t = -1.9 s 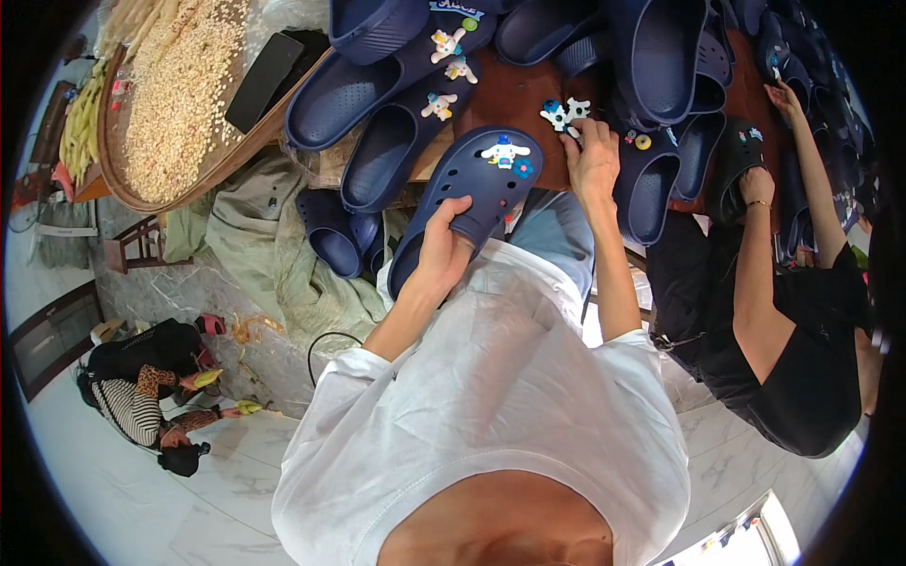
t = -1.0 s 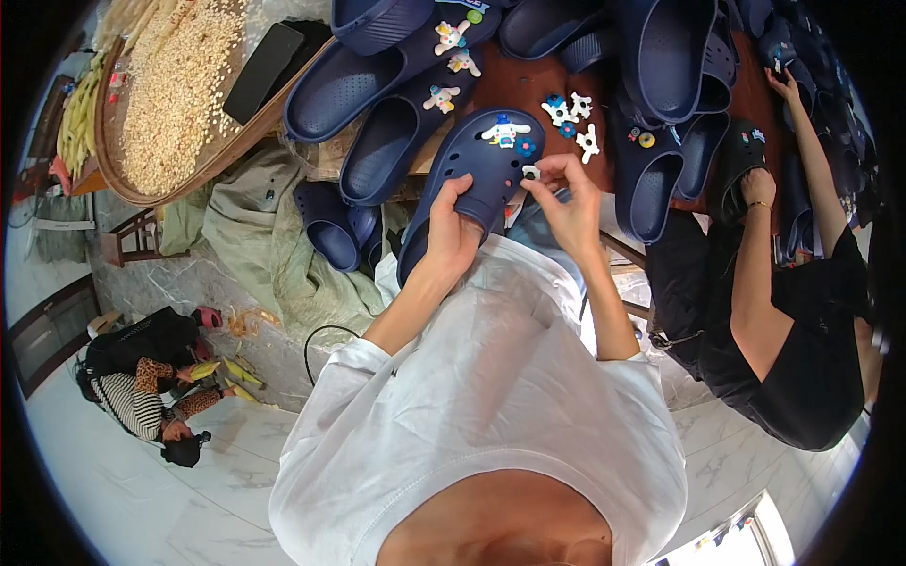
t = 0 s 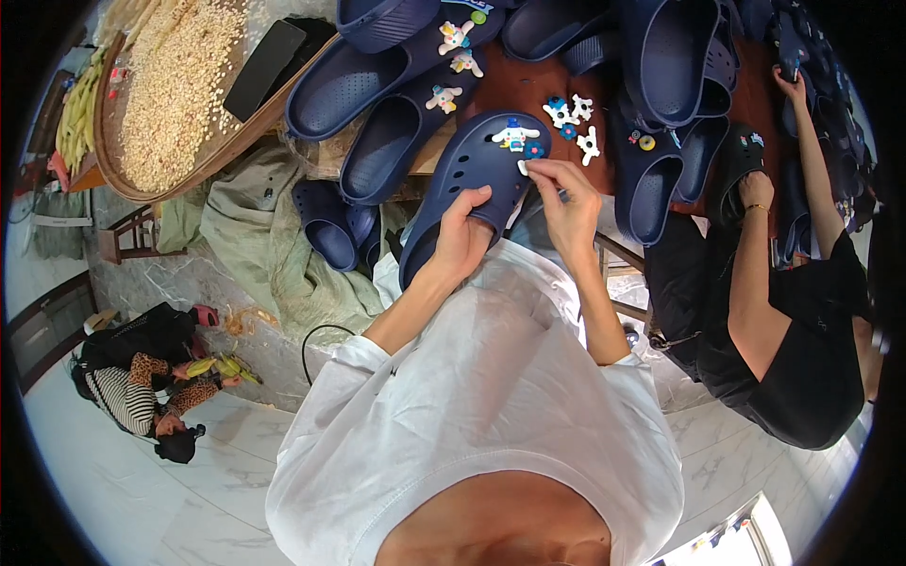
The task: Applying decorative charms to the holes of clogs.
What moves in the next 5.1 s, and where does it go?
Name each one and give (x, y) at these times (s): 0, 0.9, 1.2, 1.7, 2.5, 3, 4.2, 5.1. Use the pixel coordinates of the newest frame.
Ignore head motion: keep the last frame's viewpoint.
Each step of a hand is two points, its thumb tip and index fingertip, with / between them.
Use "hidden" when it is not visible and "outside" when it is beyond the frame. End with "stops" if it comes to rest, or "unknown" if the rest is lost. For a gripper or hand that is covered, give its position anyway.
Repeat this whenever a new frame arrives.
blue flower charm: (568, 132) (568, 132) (568, 132) (567, 131) (538, 177) (518, 174) (514, 187) (505, 182)
left hand: (484, 188)/(499, 167) (492, 210)/(501, 198) (491, 210)/(499, 194) (480, 190)/(480, 176) (496, 190)/(500, 176) (495, 193)/(496, 178) (495, 214)/(491, 188) (479, 204)/(484, 188)
right hand: (537, 176)/(535, 166) (519, 173)/(541, 138) (512, 168)/(542, 136) (566, 150)/(574, 139) (541, 185)/(548, 173) (522, 189)/(527, 174) (513, 188)/(518, 175) (547, 173)/(556, 154)

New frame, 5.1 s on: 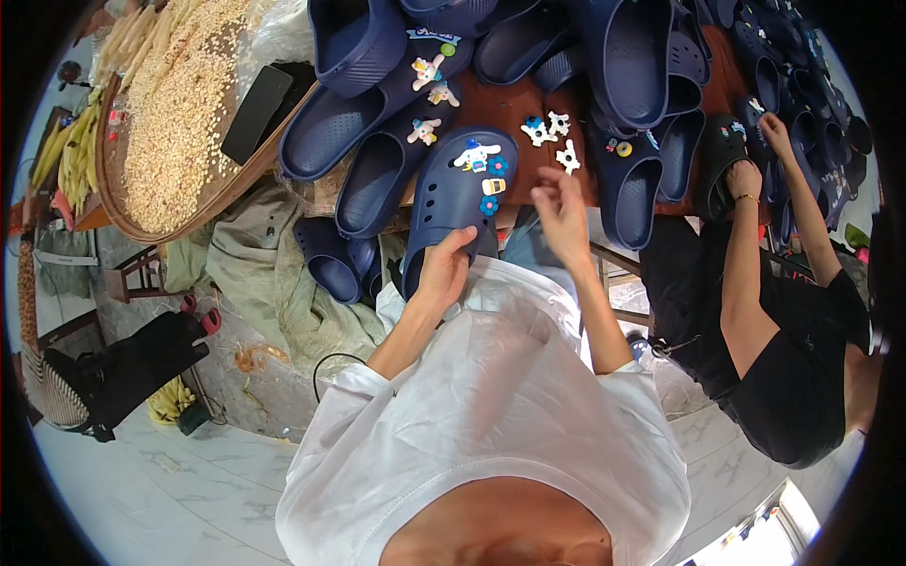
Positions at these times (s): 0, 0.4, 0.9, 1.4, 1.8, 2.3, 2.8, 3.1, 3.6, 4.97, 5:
navy clog: (627, 57) (627, 57) (627, 57) (627, 57) (627, 57) (627, 57) (627, 57) (627, 57) (627, 57) (600, 77) (602, 78)
white and yellow cup charm: (494, 185) (498, 188) (501, 185) (497, 181) (502, 177) (496, 182) (501, 190) (504, 191) (514, 196) (499, 220) (499, 220)
blue flower charm: (488, 205) (491, 209) (496, 204) (492, 199) (497, 196) (488, 202) (491, 208) (496, 209) (505, 212) (488, 236) (487, 236)
blue flower charm: (534, 123) (534, 123) (530, 126) (531, 173) (498, 220) (488, 221) (488, 225) (492, 223) (499, 230) (477, 250) (477, 250)
left hand: (467, 229)/(471, 213) (473, 230)/(465, 213) (479, 235)/(468, 205) (480, 234)/(467, 205) (491, 230)/(482, 205) (486, 228)/(480, 212) (486, 227)/(482, 214) (492, 228)/(483, 213) (426, 214)/(447, 199) (417, 222)/(430, 207) (417, 222)/(430, 206)
right hand: (530, 192)/(538, 173) (538, 137)/(543, 117) (533, 131)/(539, 120) (540, 174)/(541, 170) (506, 220)/(500, 216) (495, 226)/(494, 227) (491, 229)/(493, 232) (513, 216)/(526, 199) (531, 175)/(539, 160) (571, 186)/(562, 179) (574, 193)/(563, 186)

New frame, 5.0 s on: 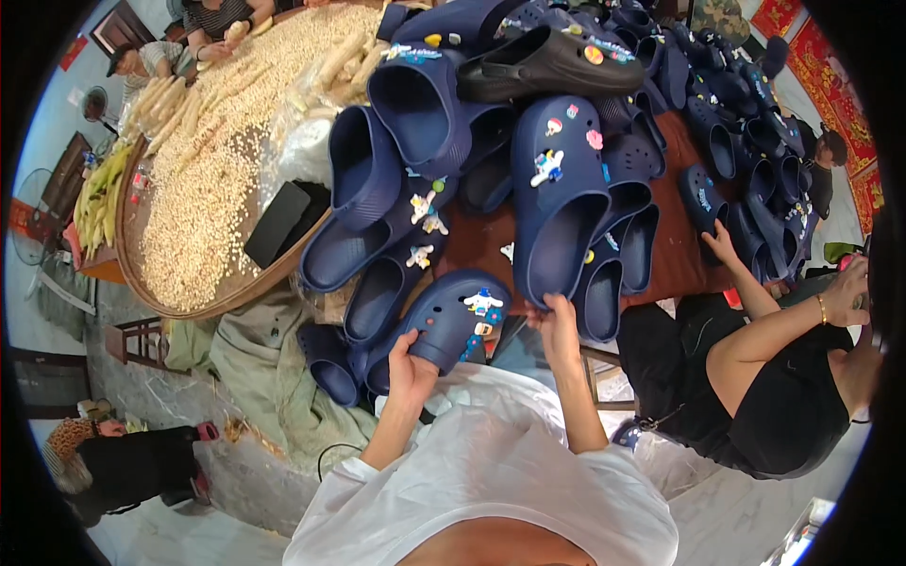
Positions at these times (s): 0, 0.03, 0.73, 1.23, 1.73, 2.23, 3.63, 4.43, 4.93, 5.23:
navy clog with dog and flower charms: (446, 323) (445, 323) (440, 324) (456, 314) (461, 315) (466, 315) (466, 317) (436, 326) stops
navy clog: (559, 198) (560, 199) (490, 255) (494, 242) (494, 247) (488, 240) stops
white and yellow cup charm: (484, 328) (484, 329) (464, 335) (487, 327) (492, 328) (503, 328) (508, 328) hidden hidden hidden
blue flower charm: (474, 342) (474, 343) (455, 351) (476, 343) (480, 344) (491, 341) (496, 342) hidden hidden hidden
blue flower charm: (466, 355) (465, 356) (449, 364) (469, 356) (473, 358) (482, 356) (485, 357) hidden hidden hidden
white dog charm with blue hat: hidden hidden hidden hidden hidden hidden (533, 240) (449, 332) (443, 324) (441, 327)
pink flower charm: (595, 140) (594, 141) (509, 215) (512, 217) (509, 241) stops
white and blue character charm: (546, 167) (547, 170) (468, 245) hidden hidden hidden hidden hidden hidden hidden
red and white cupcake charm: (553, 127) (553, 129) (470, 215) (473, 221) (470, 244) stops
round teal and pink charm: (572, 110) (571, 112) (486, 195) (486, 199) (483, 223) stops
left hand: (414, 332)/(424, 319) (414, 332)/(424, 319) (384, 342)/(403, 319) (405, 337)/(421, 315) (408, 336)/(427, 316) (419, 332)/(435, 313) (420, 331)/(436, 311) (430, 329)/(439, 309) (449, 326)/(440, 305) (444, 329)/(439, 307)
right hand: (544, 294)/(537, 288) (547, 299)/(538, 294) (493, 353)/(491, 352) (522, 327)/(538, 313) (520, 316)/(529, 278) (528, 320)/(528, 285) (547, 238)/(541, 231) (467, 320)/(460, 308) stops

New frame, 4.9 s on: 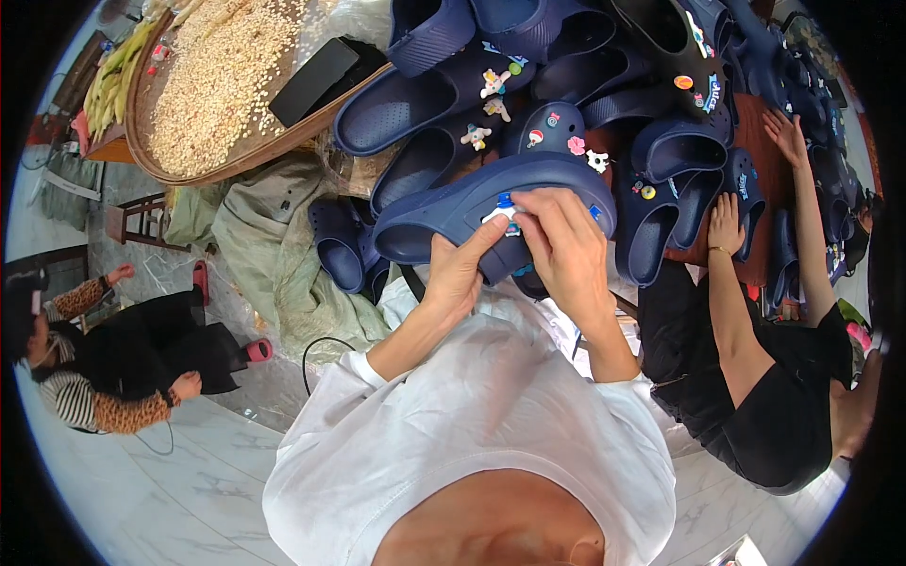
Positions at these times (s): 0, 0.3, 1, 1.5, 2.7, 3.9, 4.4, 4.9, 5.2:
navy clog with dog and flower charms: (488, 219) (485, 221) (502, 219) (478, 231) (468, 210) (425, 196) (411, 209) (406, 120) (440, 0)
navy clog: (549, 144) (549, 144) (549, 144) (550, 173) (550, 169) (525, 195) stops
white and yellow cup charm: hidden hidden (556, 252) (499, 265) (508, 226) (460, 205) (481, 196) (474, 141) outside
blue flower charm: hidden hidden (536, 263) (478, 278) (492, 242) (446, 227) (472, 214) (441, 162) (472, 8)
blue flower charm: hidden hidden (520, 273) (466, 291) (483, 259) (439, 250) (461, 237) (416, 190) (447, 32)
white dog charm with blue hat: (504, 214) (502, 216) (500, 219) (425, 229) (432, 213) (380, 202) (402, 189) (351, 94) outside
round teal and pink charm: (553, 119) (553, 119) (553, 119) (554, 120) (567, 130) stops
left hand: (503, 219)/(492, 195) (497, 221)/(491, 198) (495, 216)/(488, 199) (413, 225)/(448, 212) (425, 225)/(447, 204) (377, 219)/(397, 189) (406, 233)/(403, 193) (303, 160)/(345, 119) outside
right hand: (525, 219)/(521, 196) (527, 223)/(520, 202) (576, 279)/(583, 271) (552, 239)/(575, 219) (515, 237)/(547, 208) (558, 216)/(571, 193) (545, 205)/(568, 175) stops

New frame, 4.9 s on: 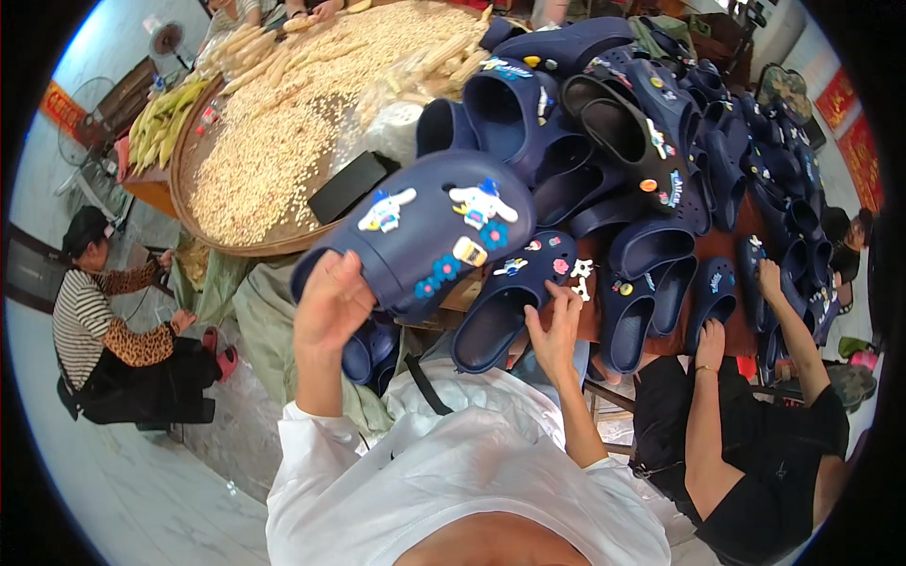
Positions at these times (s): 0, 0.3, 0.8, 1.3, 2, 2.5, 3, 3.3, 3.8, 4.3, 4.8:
navy clog with dog and flower charms: (422, 233) (447, 141) (531, 42) (506, 71) (496, 72) stops
white and yellow cup charm: (470, 252) (499, 133) (584, 15) hidden hidden hidden hidden hidden hidden hidden hidden
blue flower charm: (446, 267) (473, 146) (569, 21) hidden hidden hidden hidden (544, 53) stops
blue flower charm: (426, 289) (456, 164) (560, 28) hidden hidden hidden hidden (535, 55) stops
white dog charm with blue hat: (385, 211) (414, 102) hidden hidden hidden hidden hidden hidden hidden hidden hidden
left hand: (348, 254)/(378, 228) (382, 128)/(404, 117) outside/(516, 1) (531, 56)/(509, 31) (497, 264)/(508, 237) (529, 310)/(530, 295) (542, 288)/(547, 293) (543, 297)/(544, 288) (532, 282)/(541, 271) (526, 285)/(534, 277) (504, 282)/(512, 278)
right hand: (530, 310)/(551, 284) (530, 308)/(551, 282) (527, 311)/(549, 283) (529, 309)/(552, 281) (534, 315)/(558, 294) (543, 286)/(559, 286) (561, 288)/(561, 287) (571, 277)/(567, 281) (555, 258)/(570, 262) (586, 263)/(585, 266) (570, 261)/(570, 257)

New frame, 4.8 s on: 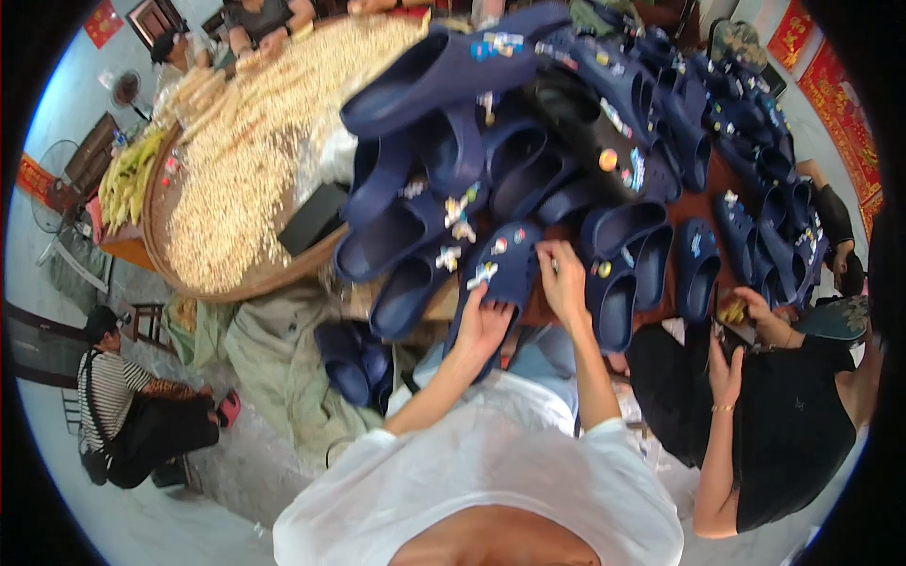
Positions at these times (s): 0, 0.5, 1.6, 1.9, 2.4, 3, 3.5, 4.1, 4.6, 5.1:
white and blue character charm: (483, 275) (480, 282) (542, 249) (555, 253) hidden hidden hidden hidden hidden hidden
red and white cupcake charm: (498, 246) (498, 250) (497, 250) (497, 250) (498, 250) (497, 249) (503, 246) (555, 251) hidden hidden
left hand: (482, 284)/(491, 278) (473, 290)/(492, 287) (470, 292)/(485, 286) (491, 310)/(492, 293) (482, 264)/(503, 249) (480, 265)/(501, 248) (482, 262)/(502, 244) (525, 274)/(523, 255) (525, 269)/(525, 258) (491, 267)/(501, 255)
right hand: (545, 253)/(544, 249) (505, 274)/(506, 264) (536, 253)/(546, 246) (551, 256)/(561, 251) (493, 260)/(505, 242) (491, 259)/(504, 243) (499, 250)/(513, 242) (545, 248)/(554, 242) (513, 243)/(524, 234) (556, 274)/(562, 269)

